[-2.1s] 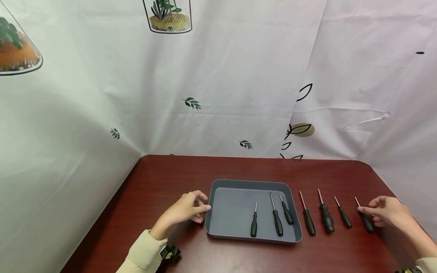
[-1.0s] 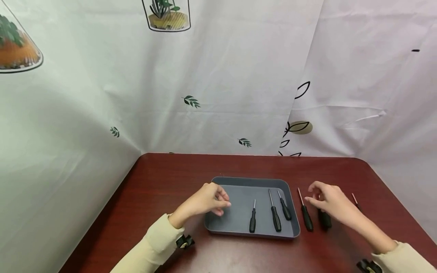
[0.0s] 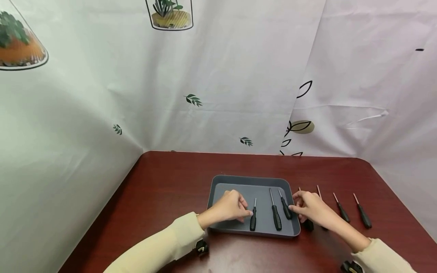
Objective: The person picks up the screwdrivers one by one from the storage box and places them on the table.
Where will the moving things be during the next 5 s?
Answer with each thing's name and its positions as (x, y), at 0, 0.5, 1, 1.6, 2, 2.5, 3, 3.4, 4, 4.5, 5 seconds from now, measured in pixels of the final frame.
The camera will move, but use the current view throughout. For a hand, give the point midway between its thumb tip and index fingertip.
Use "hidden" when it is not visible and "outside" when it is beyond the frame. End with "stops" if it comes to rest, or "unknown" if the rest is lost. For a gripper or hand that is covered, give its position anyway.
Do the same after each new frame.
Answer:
small black screwdriver: (253, 217) (253, 217) (259, 217) (259, 218) (260, 218) (260, 217) (259, 217) (258, 216) (255, 214) (252, 213) (242, 207)
left hand: (248, 215) (250, 219) (254, 223) (257, 226) (258, 226) (260, 227) (257, 225) (256, 224) (253, 221) (250, 220) (240, 214)

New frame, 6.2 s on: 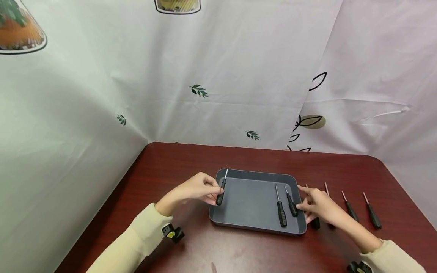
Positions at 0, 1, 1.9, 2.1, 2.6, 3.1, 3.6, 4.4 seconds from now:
small black screwdriver: (222, 190) (205, 187) (202, 195) (203, 196) (203, 197) stops
left hand: (218, 197) (200, 195) (196, 202) (196, 203) (197, 205) (198, 205) (198, 204) (197, 198)

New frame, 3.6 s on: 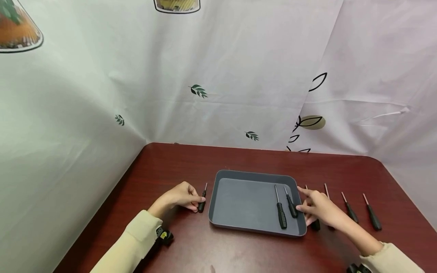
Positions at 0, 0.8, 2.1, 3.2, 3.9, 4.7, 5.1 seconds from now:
left hand: (197, 205) (196, 199) (223, 203) (259, 208) (272, 211) (277, 217) (283, 219)

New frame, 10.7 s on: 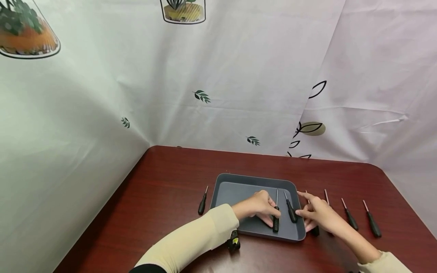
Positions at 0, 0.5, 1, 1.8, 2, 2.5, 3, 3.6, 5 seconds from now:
long black ribbed-handle screwdriver: (277, 213) (276, 212) (274, 209) (263, 204) (259, 201) (250, 200) (238, 195) (227, 195) (198, 190)
left hand: (277, 217) (277, 216) (274, 213) (262, 206) (259, 204) (249, 201) (236, 195) (223, 195) (194, 189)

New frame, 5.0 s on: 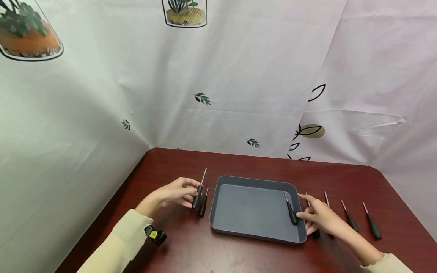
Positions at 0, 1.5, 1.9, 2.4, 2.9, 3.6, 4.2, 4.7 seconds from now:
long black ribbed-handle screwdriver: (199, 192) (191, 195) (190, 197) stops
left hand: (195, 192) (186, 195) (186, 198) stops

